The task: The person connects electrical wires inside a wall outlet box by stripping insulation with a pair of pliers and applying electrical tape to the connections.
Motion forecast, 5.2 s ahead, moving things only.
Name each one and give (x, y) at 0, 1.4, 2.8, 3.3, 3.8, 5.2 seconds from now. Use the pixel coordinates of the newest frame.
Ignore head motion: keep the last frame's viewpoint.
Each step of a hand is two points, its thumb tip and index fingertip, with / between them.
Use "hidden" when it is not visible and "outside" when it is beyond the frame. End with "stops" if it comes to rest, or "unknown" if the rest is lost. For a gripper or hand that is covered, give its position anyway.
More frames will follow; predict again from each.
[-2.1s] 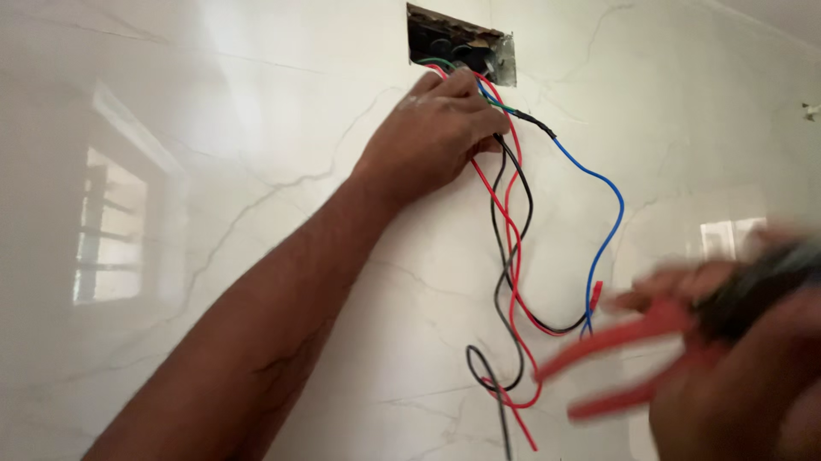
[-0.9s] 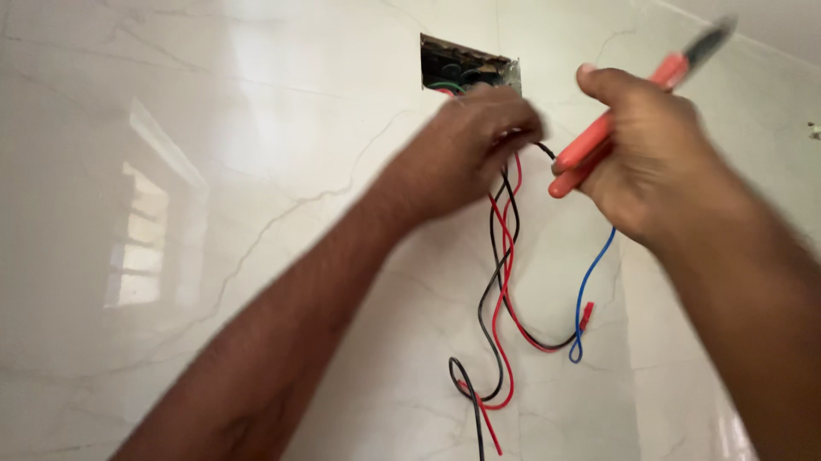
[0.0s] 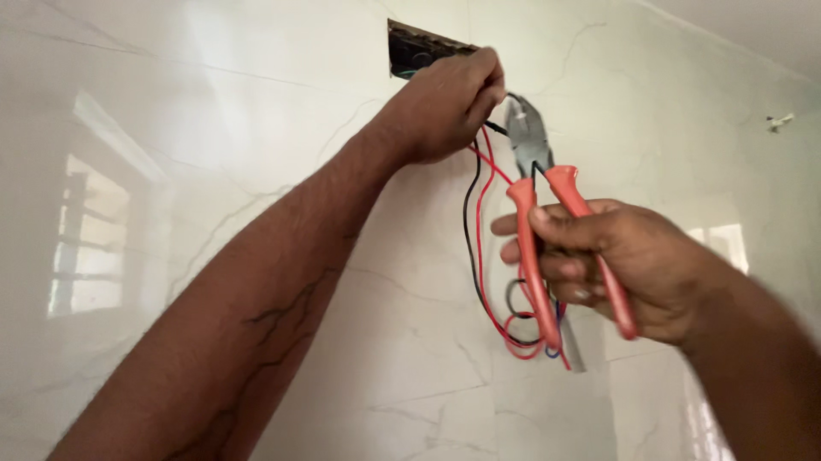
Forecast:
red-handled pliers: (544, 192) (524, 139) (550, 104) (519, 102) (526, 100) outside
bunch of red, black and blue wires: (498, 243) (512, 165) (508, 172) (500, 186) (500, 180) (787, 143)
left hand: (499, 87)/(487, 84) (497, 80)/(489, 85) (497, 53)/(500, 57) (490, 68)/(486, 75) (513, 105)/(479, 95) (771, 49)/(751, 60)
right hand: (540, 212)/(515, 230) (513, 135)/(499, 162) (544, 134)/(543, 142) (516, 123)/(526, 141) (511, 125)/(532, 141) outside/(812, 71)

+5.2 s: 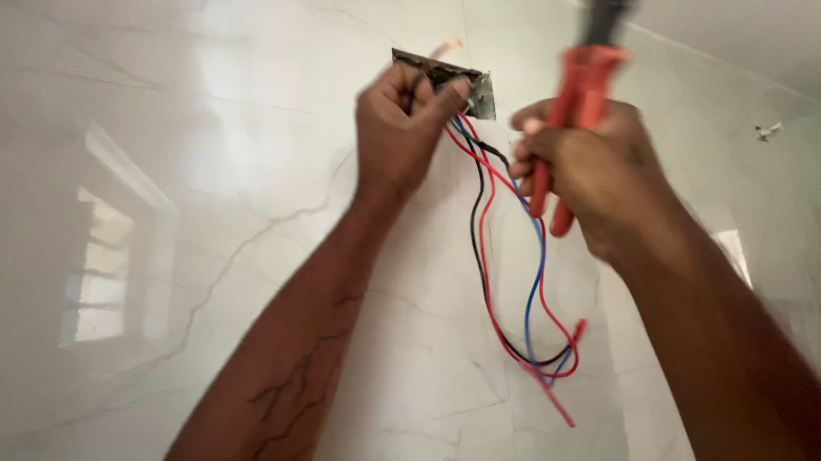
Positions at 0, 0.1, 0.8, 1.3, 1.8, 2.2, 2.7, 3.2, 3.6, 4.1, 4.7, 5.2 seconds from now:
red-handled pliers: (590, 77) (535, 104) (486, 139) (480, 180) (444, 204) (452, 241) (340, 251) (173, 311) (76, 298) outside outside outside
bunch of red, black and blue wires: (516, 256) (507, 266) (506, 277) (477, 294) (445, 308) (443, 318) (409, 304) (300, 331) (216, 367) (76, 363) outside outside
left hand: (456, 90)/(424, 110) (446, 80)/(412, 101) (436, 131)/(434, 119) (406, 162)/(427, 161) (347, 146)/(357, 132) (361, 175)/(342, 166) (322, 183)/(298, 178) (179, 171)/(168, 191) (36, 184)/(51, 182) outside outside outside
right hand: (528, 128)/(520, 129) (497, 145)/(494, 149) (472, 180)/(468, 178) (455, 212)/(451, 203) (425, 223)/(423, 221) (412, 234)/(416, 237) (307, 281)/(316, 271) (141, 306)/(178, 319) (54, 319)/(91, 333) outside outside outside

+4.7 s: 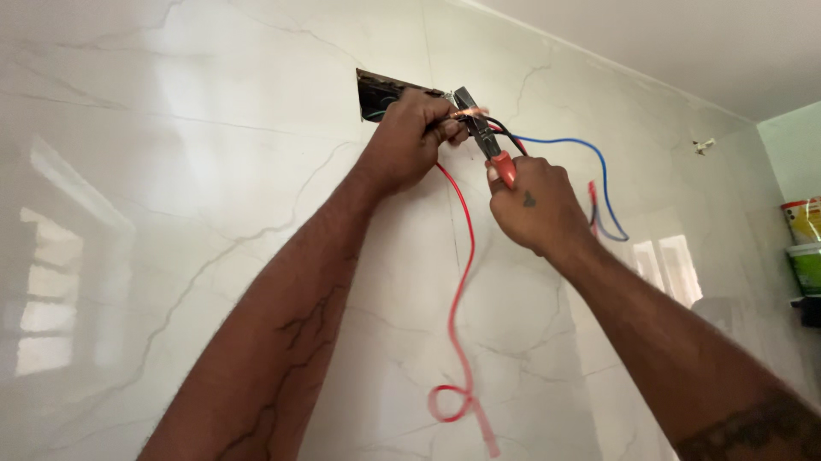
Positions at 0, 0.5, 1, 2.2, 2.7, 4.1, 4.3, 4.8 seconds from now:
red-handled pliers: (498, 159) (537, 146) (423, 177) (349, 221) (366, 457) outside outside outside
bunch of red, black and blue wires: (513, 205) (557, 183) (399, 230) (323, 294) (277, 331) outside stops
left hand: (448, 122)/(463, 120) (521, 132)/(498, 130) (418, 158)/(359, 144) (292, 206)/(235, 179) (201, 179)/(173, 183) outside outside outside
right hand: (481, 168)/(493, 197) (528, 174)/(561, 193) (422, 192)/(446, 228) (251, 257)/(263, 274) outside outside outside outside

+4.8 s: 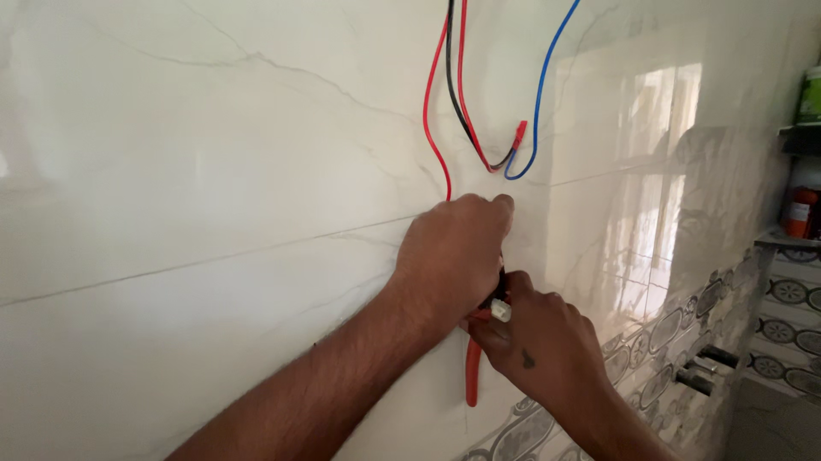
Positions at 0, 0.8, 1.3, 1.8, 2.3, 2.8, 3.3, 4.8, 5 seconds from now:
red-handled pliers: (485, 320) (692, 129) stops
bunch of red, black and blue wires: (475, 102) outside outside outside outside outside outside outside outside
left hand: (478, 254)/(475, 244) outside outside outside outside outside outside outside outside
right hand: (465, 322)/(504, 305) outside outside outside outside outside outside outside outside

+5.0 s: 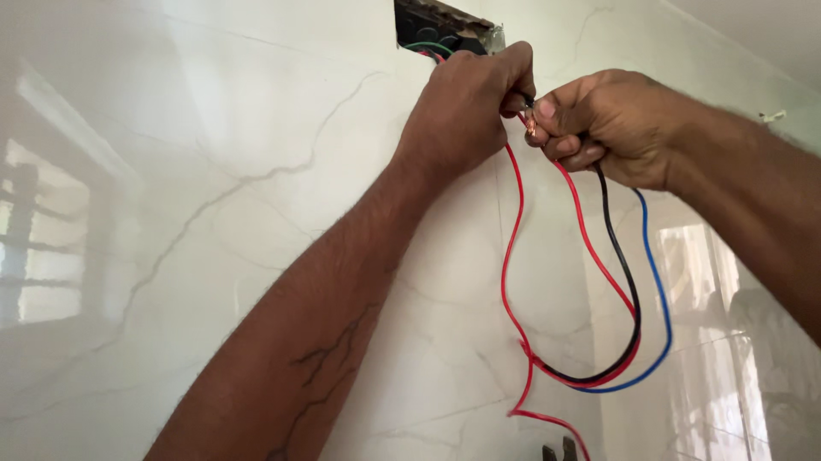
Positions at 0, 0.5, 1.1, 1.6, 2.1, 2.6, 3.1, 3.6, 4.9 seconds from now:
red-handled pliers: (559, 451) (559, 451) (559, 451) (559, 451) (559, 451) (559, 451) (559, 451) (559, 451) (642, 451)
bunch of red, black and blue wires: (584, 250) (584, 245) (587, 248) (584, 244) (593, 242) (590, 239) (589, 246) (601, 231) (586, 234)
left hand: (501, 99)/(512, 89) (507, 95)/(513, 87) (515, 90)/(516, 85) (513, 95)/(515, 84) (514, 96)/(519, 87) (507, 102)/(509, 90) (507, 101)/(513, 90) (499, 106)/(508, 95) (493, 114)/(504, 107)
right hand: (534, 120)/(538, 127) (544, 103)/(549, 97) (538, 111)/(560, 96) (548, 106)/(537, 125) (556, 97)/(557, 98) (532, 108)/(554, 97) (541, 105)/(534, 126) (540, 121)/(549, 110) (683, 416)/(647, 414)

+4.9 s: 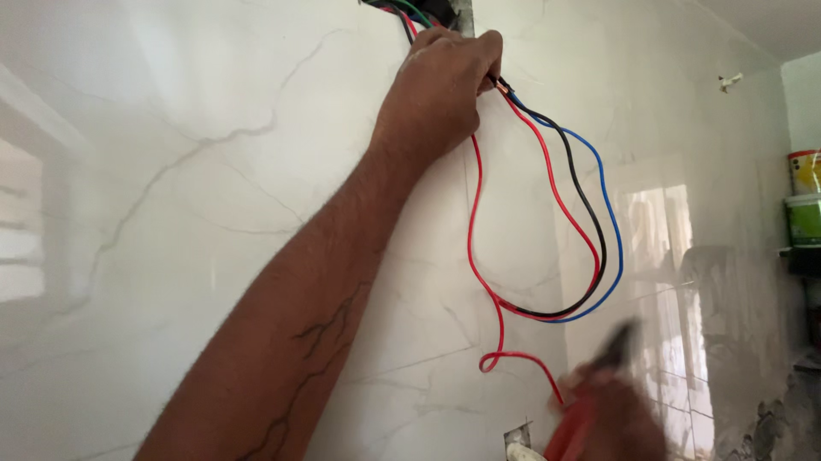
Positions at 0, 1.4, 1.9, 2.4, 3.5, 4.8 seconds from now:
red-handled pliers: (590, 397) (568, 122) (545, 164) (577, 151) (576, 188) (566, 182)
bunch of red, black and blue wires: (552, 205) (534, 207) (523, 216) (513, 215) (511, 217) (510, 222)
left hand: (464, 82)/(477, 75) (455, 100)/(469, 94) (456, 91)/(470, 93) (468, 104)/(477, 107) (474, 100)/(479, 108) (462, 109)/(471, 107)
right hand: (622, 364)/(592, 365) (616, 183)/(636, 119) (534, 177)/(567, 219) (585, 190)/(598, 198) (568, 205)/(574, 217) (564, 202)/(562, 210)

